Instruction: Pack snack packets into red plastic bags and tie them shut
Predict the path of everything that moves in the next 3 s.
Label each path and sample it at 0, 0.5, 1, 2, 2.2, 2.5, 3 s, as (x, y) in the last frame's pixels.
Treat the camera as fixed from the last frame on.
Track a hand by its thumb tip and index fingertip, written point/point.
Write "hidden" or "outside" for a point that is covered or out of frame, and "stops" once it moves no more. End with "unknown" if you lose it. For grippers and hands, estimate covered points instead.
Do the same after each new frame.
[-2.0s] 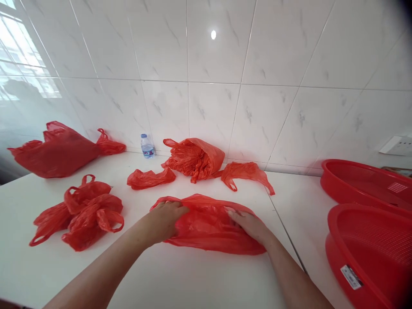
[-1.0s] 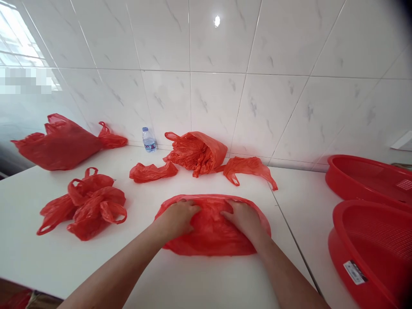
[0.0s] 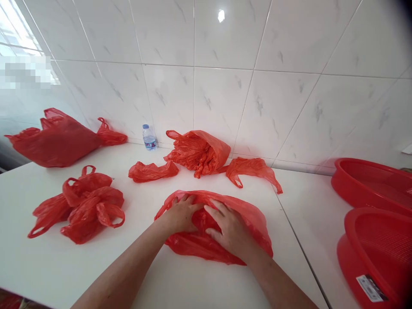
red plastic bag: (211, 228) (209, 223) (210, 223) (205, 227) (209, 233) (205, 225) (206, 214)
left hand: (200, 233)/(207, 207) (194, 224)/(199, 197) (198, 206)/(197, 190) (219, 258)/(227, 256) (206, 223)/(212, 221) (202, 219)/(207, 209) (198, 204)/(202, 200)
right hand: (211, 227)/(207, 207) (220, 225)/(222, 199) (218, 226)/(221, 200) (216, 220)/(221, 198) (214, 219)/(220, 198) (213, 219)/(218, 199) (266, 198)/(266, 186)

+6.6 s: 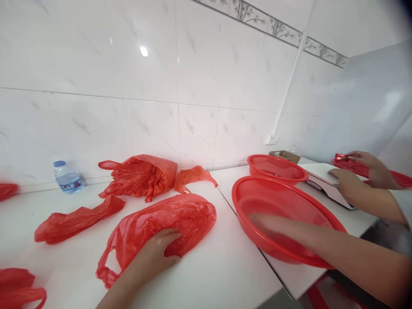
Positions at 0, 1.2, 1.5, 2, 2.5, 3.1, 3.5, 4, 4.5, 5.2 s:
red plastic bag: (164, 227) (168, 242) (169, 246) (176, 243) stops
small snack packets: hidden (168, 227) (176, 228) (177, 230) (186, 229) (185, 227) (181, 224) (181, 226) (179, 227) (178, 224)

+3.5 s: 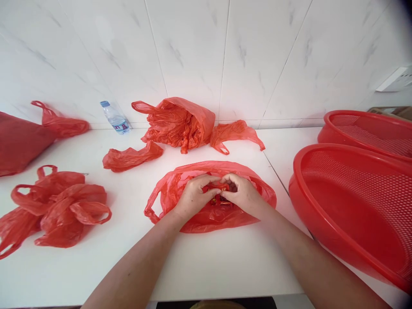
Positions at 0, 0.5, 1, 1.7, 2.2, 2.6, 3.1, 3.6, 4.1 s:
left hand: (220, 191)/(221, 180) (216, 187)/(218, 191) (209, 180)/(211, 182) (203, 176)/(204, 176) (202, 176)/(202, 181) (204, 179)/(208, 176) (210, 183)/(219, 180) (214, 187)/(216, 191) (210, 181)/(212, 185)
right hand: (223, 192)/(221, 187) (222, 187)/(222, 190) (222, 192)/(223, 191) (228, 181)/(223, 180) (225, 188)/(222, 183) (224, 190)/(220, 184) (221, 192)/(218, 181) (224, 183)/(228, 186) (225, 179)/(223, 185)

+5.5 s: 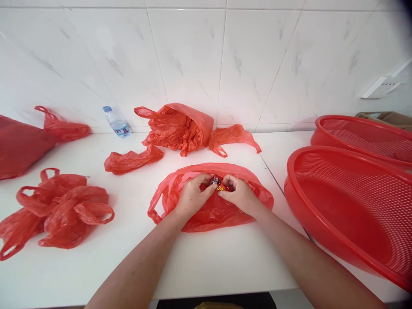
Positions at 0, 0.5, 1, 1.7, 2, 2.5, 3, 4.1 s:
small snack packets: (218, 184) (217, 182) (217, 184) (221, 187) (222, 188) (220, 183) (223, 188) (234, 212)
left hand: (215, 184)/(214, 180) (214, 182)/(214, 183) (214, 182)/(215, 184) (218, 186)/(215, 193) (218, 186)/(216, 194) (213, 183)/(210, 190) (219, 190)/(217, 193) (228, 212)/(222, 217)
right hand: (221, 192)/(227, 189) (221, 187)/(224, 186) (223, 185)/(228, 192) (227, 181)/(231, 189) (227, 180)/(231, 189) (229, 178)/(227, 185) (230, 183)/(232, 188) (217, 186)/(218, 192)

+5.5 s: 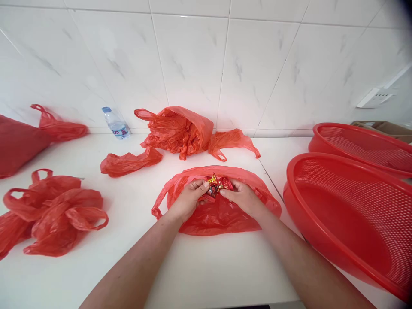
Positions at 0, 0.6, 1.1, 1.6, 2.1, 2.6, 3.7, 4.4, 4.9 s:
small snack packets: (218, 185) (212, 182) (208, 180) (207, 180) (209, 181) (215, 187) stops
left hand: (211, 183)/(213, 187) (202, 176)/(205, 178) (200, 176)/(205, 177) (203, 178)/(205, 180) (205, 181)/(207, 181) (216, 193)/(214, 182) (216, 196)/(217, 186) (205, 186)/(202, 173) (214, 188)/(212, 182)
right hand: (221, 190)/(217, 183) (226, 190)/(224, 190) (242, 170)/(229, 177) (237, 177)/(231, 184) (220, 192)/(214, 187) (219, 190)/(217, 187) (220, 188)/(218, 183) (226, 184)/(220, 177) (215, 196)/(220, 200)

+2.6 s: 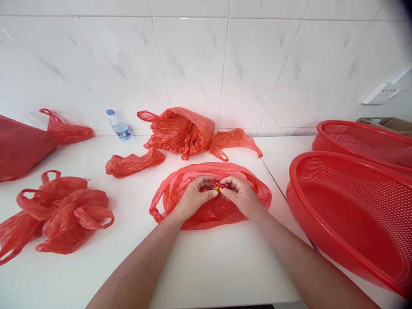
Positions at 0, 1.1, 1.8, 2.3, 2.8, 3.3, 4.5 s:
left hand: (218, 193)/(216, 182) (219, 196)/(219, 186) (208, 186)/(204, 173) (217, 188)/(214, 182) (214, 188)/(213, 190) (212, 184)/(213, 187) (213, 190)/(212, 194)
right hand: (221, 189)/(220, 187) (223, 188)/(220, 183) (228, 184)/(222, 177) (217, 195)/(223, 200) (217, 195)/(222, 200) (219, 194)/(224, 201) (217, 195)/(220, 198)

